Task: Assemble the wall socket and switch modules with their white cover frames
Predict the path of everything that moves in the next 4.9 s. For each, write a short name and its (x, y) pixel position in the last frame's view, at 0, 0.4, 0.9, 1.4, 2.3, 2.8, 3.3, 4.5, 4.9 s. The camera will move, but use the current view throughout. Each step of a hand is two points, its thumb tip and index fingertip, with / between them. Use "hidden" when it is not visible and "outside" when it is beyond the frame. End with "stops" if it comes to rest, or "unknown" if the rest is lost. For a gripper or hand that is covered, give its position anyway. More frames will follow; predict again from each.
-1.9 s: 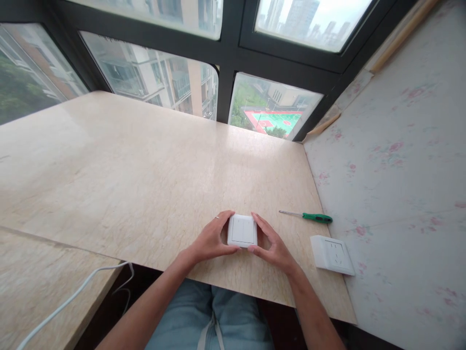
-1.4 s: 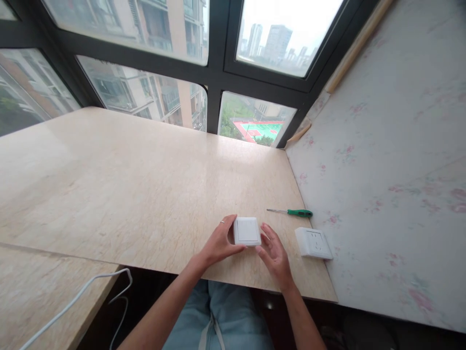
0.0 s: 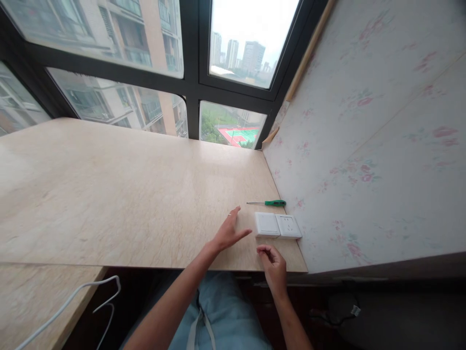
left hand: (249, 231)/(241, 207) (194, 218)/(197, 211) (182, 229)/(184, 231) (184, 233)/(185, 235) stops
right hand: (261, 250)/(257, 250) (229, 242)/(223, 246) (211, 235)/(209, 241) (212, 237)/(210, 243) (213, 236)/(210, 242) (213, 237)/(212, 243) stops

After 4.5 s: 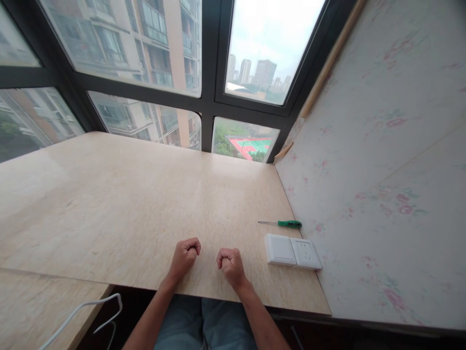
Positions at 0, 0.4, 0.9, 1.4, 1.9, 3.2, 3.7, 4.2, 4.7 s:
switch module with dark inner plate: (280, 250) (280, 250) (280, 250) (280, 250) (280, 250) (205, 245) (161, 242) stops
wall socket module: (305, 254) (305, 254) (305, 254) (305, 254) (302, 251) (227, 243) (188, 238) stops
white square cover frame: (281, 249) (281, 249) (281, 249) (281, 249) (281, 249) (205, 243) (150, 237) (122, 241) (122, 239)
white square cover frame: (306, 253) (306, 253) (306, 253) (306, 253) (303, 250) (228, 242) (185, 233) (187, 207) (155, 205)
white switch rocker plate: (282, 249) (282, 249) (282, 249) (282, 249) (282, 249) (205, 242) (162, 238) stops
left hand: (193, 253)/(195, 256) (192, 252)/(194, 255) (193, 251)/(195, 255) (194, 252)/(196, 256) (195, 253)/(197, 257) (202, 258)/(205, 225) (157, 250)/(147, 221) (131, 243)/(116, 233) (131, 246)/(119, 229)
right hand: (223, 264)/(219, 271) (223, 263)/(218, 271) (298, 254)/(288, 246) (305, 266)/(296, 235) (305, 265)/(290, 240) (222, 258)/(220, 228) (181, 249)/(184, 219) (177, 214)/(188, 199) (144, 214)/(151, 196)

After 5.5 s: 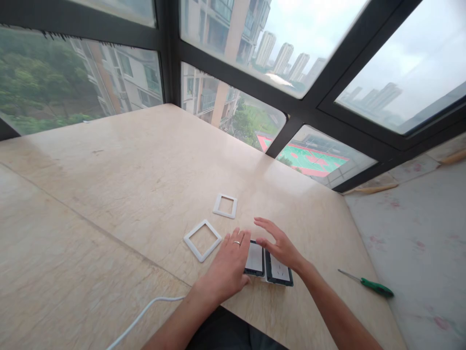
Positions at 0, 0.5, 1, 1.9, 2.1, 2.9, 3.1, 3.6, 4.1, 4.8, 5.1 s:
switch module with dark inner plate: (253, 259) (254, 256) (252, 260) (253, 256) (252, 255) (242, 257) (240, 255) (242, 253) (243, 254) (245, 258) (245, 259)
green-handled screwdriver: (368, 283) (368, 283) (368, 283) (368, 283) (368, 283) (368, 283) (368, 283) (364, 278) (363, 268) (294, 260) (295, 259)
white switch rocker plate: (253, 257) (254, 255) (252, 257) (253, 254) (252, 254) (243, 255) (240, 253) (242, 252) (243, 252) (246, 257) (246, 258)
left hand: (245, 277)/(252, 231) (257, 276)/(246, 221) (259, 271)/(248, 227) (257, 270)/(249, 229) (240, 264)/(249, 231) (243, 268)/(247, 236) (238, 267)/(247, 237) (248, 263)/(246, 237) (247, 263)/(248, 239) (257, 279)/(254, 241) (256, 277)/(253, 241)
right hand: (257, 238)/(253, 221) (257, 274)/(246, 237) (263, 268)/(244, 242) (258, 268)/(247, 240) (248, 266)/(247, 240) (313, 275)/(301, 258) (346, 266)/(337, 256) (383, 293)/(363, 273) (372, 280)/(365, 271) (309, 262)/(295, 256) (310, 261)/(296, 255)

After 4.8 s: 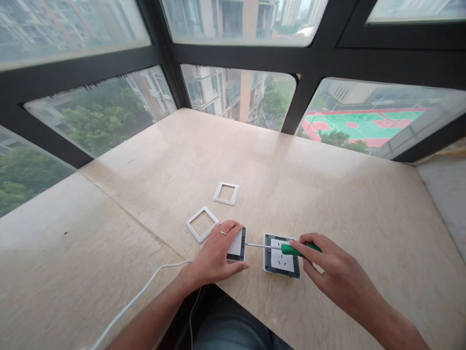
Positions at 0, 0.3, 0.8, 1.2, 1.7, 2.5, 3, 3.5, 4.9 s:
green-handled screwdriver: (288, 250) (287, 248) (283, 248) (281, 248) (273, 247) (281, 244) stops
left hand: (246, 265)/(245, 228) (247, 263)/(244, 228) (245, 262)/(245, 228) (248, 264)/(245, 228) (251, 265)/(245, 229) (253, 262)/(246, 230) (254, 254)/(247, 228) (251, 250)/(247, 228) (249, 247)/(247, 229)
right hand: (307, 254)/(291, 245) (306, 252)/(290, 245) (302, 251)/(286, 244) (301, 251)/(284, 245) (302, 258)/(276, 250) (297, 248)/(278, 245) (292, 252)/(281, 245) (288, 253)/(280, 248) (287, 250)/(280, 246)

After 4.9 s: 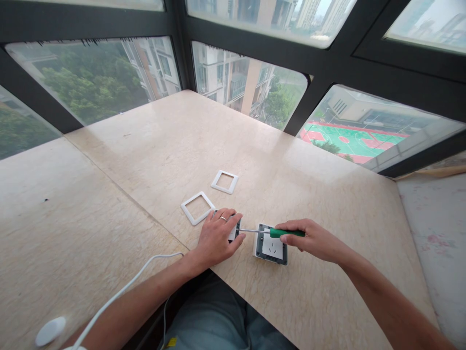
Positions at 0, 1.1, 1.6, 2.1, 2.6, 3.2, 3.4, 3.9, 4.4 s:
green-handled screwdriver: (275, 232) (276, 245) (278, 246) (278, 242) (278, 242) (278, 242) (278, 242) (278, 239) (277, 237)
right hand: (280, 238)/(273, 235) (282, 251)/(272, 243) (286, 254)/(274, 247) (282, 246)/(275, 245) (282, 242)/(291, 261) (282, 247)/(275, 244) (283, 248)/(274, 241) (284, 245)/(274, 238) (279, 237)/(289, 255)

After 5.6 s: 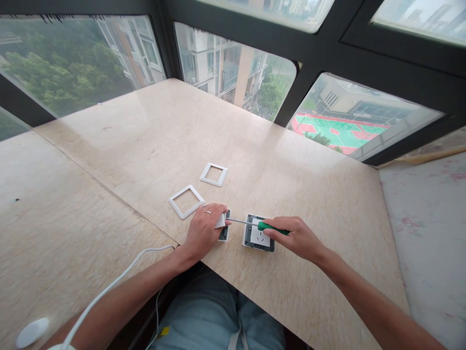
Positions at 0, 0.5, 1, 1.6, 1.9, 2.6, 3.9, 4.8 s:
switch module with dark inner plate: (222, 227) (222, 227) (222, 228) (226, 236) (219, 230) stops
green-handled screwdriver: (264, 226) (263, 225) (262, 224) (259, 223) (264, 226) (259, 236) (242, 195) (237, 182)
white switch rocker plate: (220, 221) (220, 221) (220, 221) (221, 223) (198, 200) (171, 198) (175, 187) (175, 181)
left hand: (227, 218)/(229, 212) (231, 223)/(230, 208) (232, 225)/(232, 211) (232, 224)/(231, 214) (207, 198)/(209, 194) (198, 189)/(192, 194) (187, 195)/(184, 181) (196, 210)/(202, 192)
right hand: (265, 230)/(259, 228) (264, 225)/(268, 238) (261, 228)/(256, 228) (261, 227)/(255, 225) (267, 230)/(261, 226) (261, 241)/(259, 234) (242, 202)/(244, 194) (246, 196)/(245, 180)

